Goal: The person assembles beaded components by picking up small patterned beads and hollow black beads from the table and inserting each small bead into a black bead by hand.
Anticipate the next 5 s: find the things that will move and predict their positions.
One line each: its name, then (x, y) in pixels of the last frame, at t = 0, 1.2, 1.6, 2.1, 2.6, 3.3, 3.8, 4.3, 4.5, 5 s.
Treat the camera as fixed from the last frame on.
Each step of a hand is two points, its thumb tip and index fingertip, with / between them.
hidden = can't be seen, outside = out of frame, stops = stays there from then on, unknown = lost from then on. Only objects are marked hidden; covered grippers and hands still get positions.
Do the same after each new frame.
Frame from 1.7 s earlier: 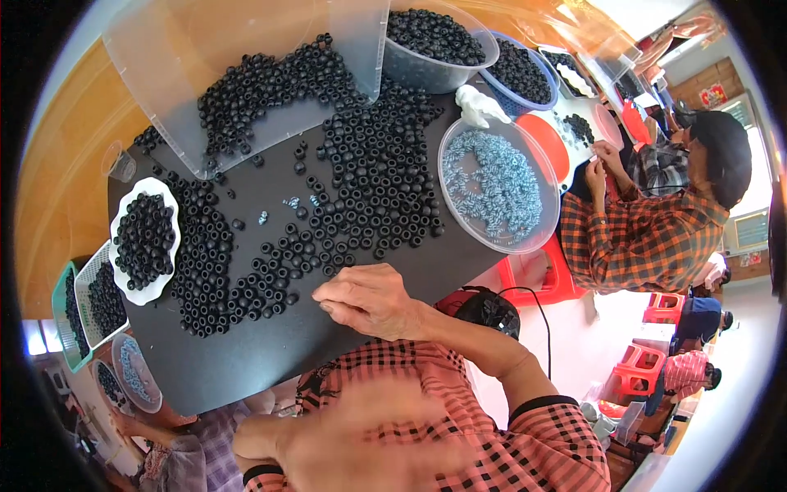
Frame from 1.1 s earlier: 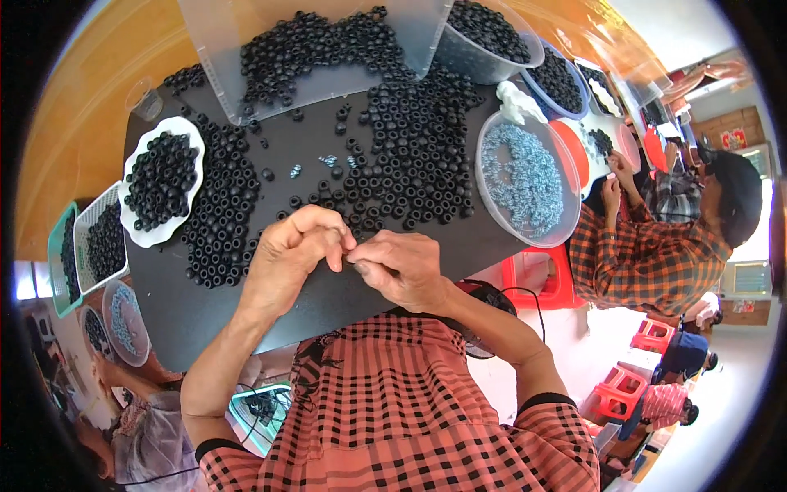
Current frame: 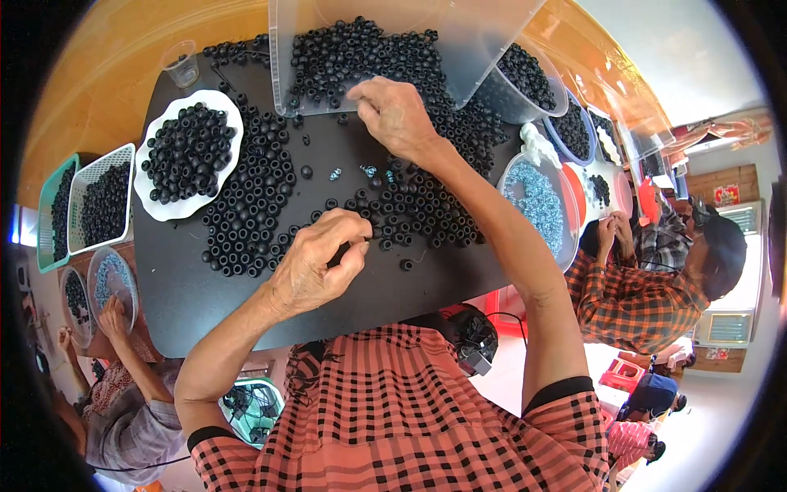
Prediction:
hollow black bead: hidden (318, 183) (312, 182) (301, 169) (285, 161) (277, 155) (279, 156) (319, 184) (318, 185) (311, 178)
small blue patterned bead: (370, 171) (370, 171) (370, 171) (370, 171) (370, 171) (352, 124) hidden hidden hidden hidden
left hand: (355, 245)/(363, 235) (306, 179)/(320, 174) (304, 180)/(317, 170) (293, 174)/(305, 164) (279, 166)/(290, 155) (268, 160)/(282, 150) (272, 161)/(283, 152) (316, 187)/(325, 180) (315, 188)/(324, 181) (307, 182)/(316, 176)
right hand: (358, 106)/(350, 98) (327, 189)/(321, 168) (342, 161)/(336, 155) (388, 122)/(380, 114) (356, 152)/(349, 137) (361, 133)/(354, 122) (323, 178)/(312, 170) (328, 171)/(327, 165) (327, 182)/(324, 175) (351, 117)/(350, 111)

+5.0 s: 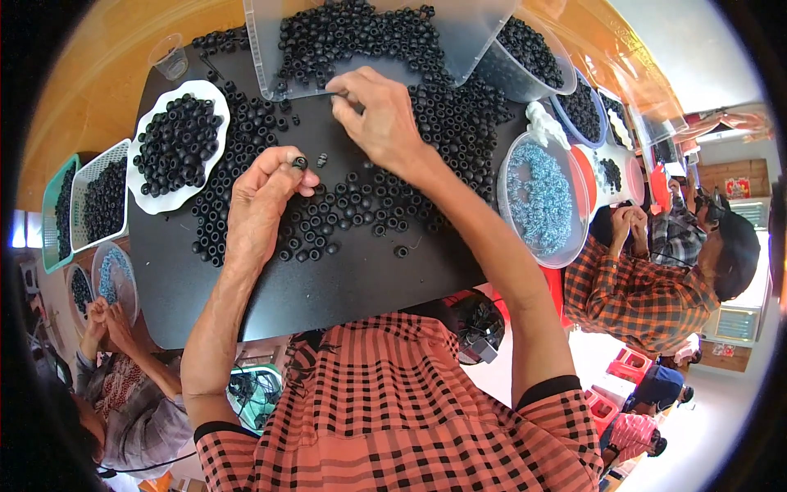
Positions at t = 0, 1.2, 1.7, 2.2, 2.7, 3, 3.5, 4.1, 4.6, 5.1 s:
left hand: (296, 167)/(305, 160) (298, 172)/(309, 165) (300, 173)/(309, 164) (300, 174)/(307, 164) (294, 172)/(303, 164) (294, 175)/(303, 169) (292, 173)/(302, 170) (304, 168)/(316, 169) (308, 178)/(319, 177) (311, 188)/(319, 163)
right hand: (342, 97)/(341, 91) (316, 153)/(311, 148) (317, 162)/(306, 154) (318, 166)/(308, 154) (312, 178)/(302, 150) (314, 184)/(305, 158) (308, 183)/(303, 161) (523, 53)/(533, 43) (359, 117)/(360, 101) (327, 173)/(314, 145)

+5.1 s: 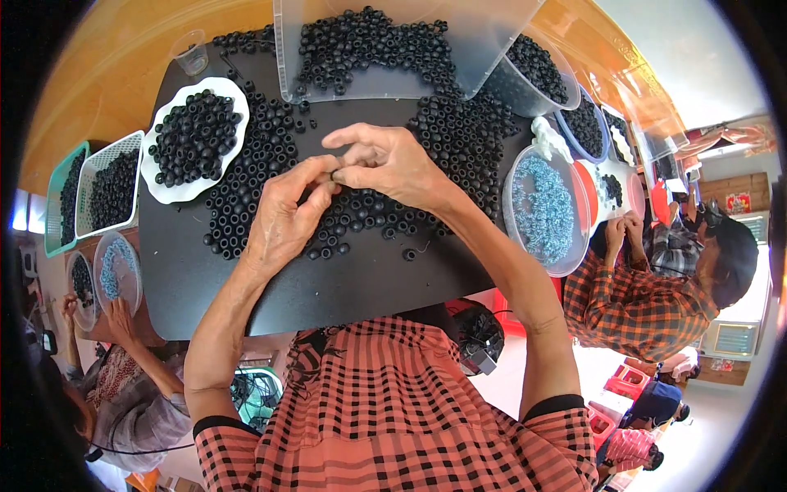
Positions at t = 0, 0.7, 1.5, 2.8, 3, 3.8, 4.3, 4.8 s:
hollow black bead: (332, 176) (249, 126) (253, 128) (329, 175) (344, 189) (355, 196) stops
left hand: (324, 188)/(333, 165) (244, 131)/(254, 119) (247, 136)/(254, 122) (323, 181)/(331, 173) (340, 196)/(345, 184) (352, 207)/(358, 194) stops
right hand: (341, 174)/(329, 147) (312, 126)/(307, 116) (375, 124)/(372, 120) (389, 118)/(385, 113) (356, 108)/(351, 103) (312, 96)/(307, 81) (317, 96)/(314, 87) (314, 90)/(307, 79)

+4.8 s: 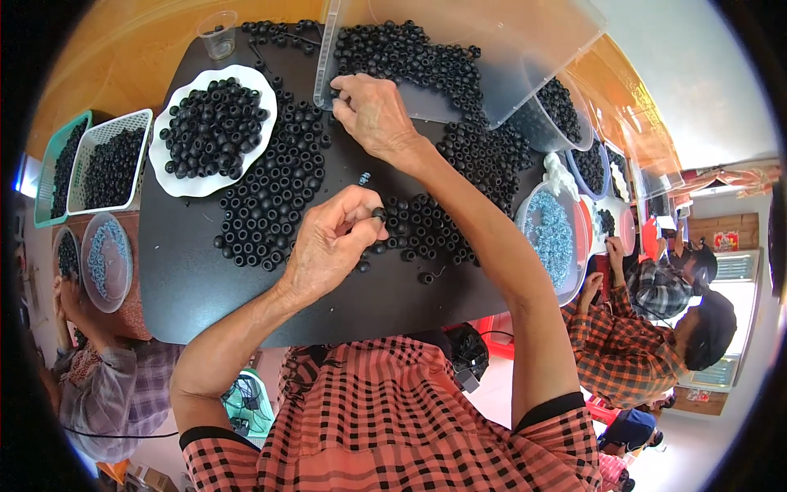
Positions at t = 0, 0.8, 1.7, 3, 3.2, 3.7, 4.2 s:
hollow black bead: (379, 214) (368, 210) (380, 220) (383, 228) (366, 201) (318, 159) (321, 167)
left hand: (373, 223)/(379, 214) (364, 216)/(370, 212) (374, 229)/(379, 219) (380, 243)/(389, 229) (360, 209)/(368, 197) (314, 163)/(320, 152) (319, 171)/(323, 159)
right hand: (344, 98)/(340, 85) (420, 131)/(426, 114) (373, 119)/(367, 108) (383, 153)/(377, 141) (404, 167)/(402, 159) (400, 177)/(398, 167) (383, 184)/(382, 177)

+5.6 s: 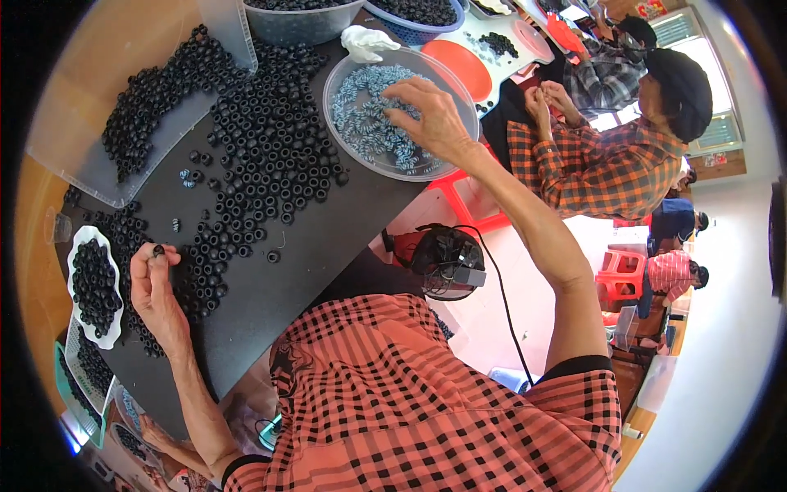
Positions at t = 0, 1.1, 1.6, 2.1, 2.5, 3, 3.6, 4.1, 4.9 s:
hollow black bead: (157, 251) (181, 247) (182, 243) (187, 247) (160, 248) (166, 249) (175, 248) stops
handful of small blue patterned beads: hidden (336, 62) (168, 172) (155, 206) stops
left hand: (156, 257)/(158, 247) (182, 255)/(183, 245) (184, 251)/(183, 243) (190, 255)/(190, 245) (159, 255)/(162, 244) (165, 254)/(167, 243) (176, 253)/(178, 245) stops
right hand: (386, 127)/(384, 96) (328, 69)/(355, 76) (130, 147)/(159, 146) (175, 121)/(201, 139) (199, 167)/(197, 164) (215, 191)/(213, 184) (207, 195)/(200, 193) (204, 187)/(194, 183) (177, 241)/(171, 240)

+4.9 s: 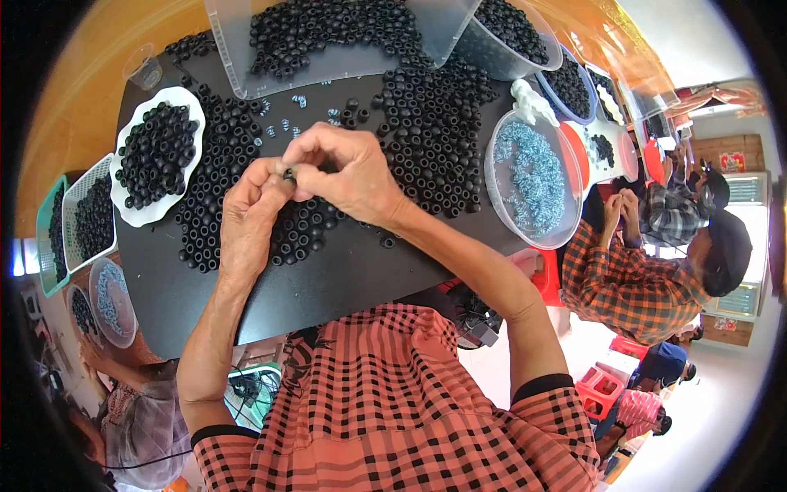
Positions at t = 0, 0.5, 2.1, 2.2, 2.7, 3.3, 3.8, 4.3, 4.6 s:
hollow black bead: (290, 175) (263, 164) (267, 166) (265, 167) (273, 170) (277, 172) (279, 172) (283, 172) (286, 173)
left hand: (287, 180)/(297, 169) (256, 171)/(264, 158) (259, 171)/(268, 159) (259, 171)/(268, 160) (265, 175)/(276, 164) (269, 176)/(280, 166) (272, 173)/(284, 172) (278, 178)/(289, 170) (283, 181)/(290, 172)
right hand: (299, 170)/(293, 165) (298, 179)/(295, 177) (371, 50)/(374, 30) (368, 52)/(370, 31) (387, 78)/(384, 59) (393, 53)/(388, 45) (361, 56)/(357, 48) (298, 163)/(285, 161) (305, 167)/(289, 161)

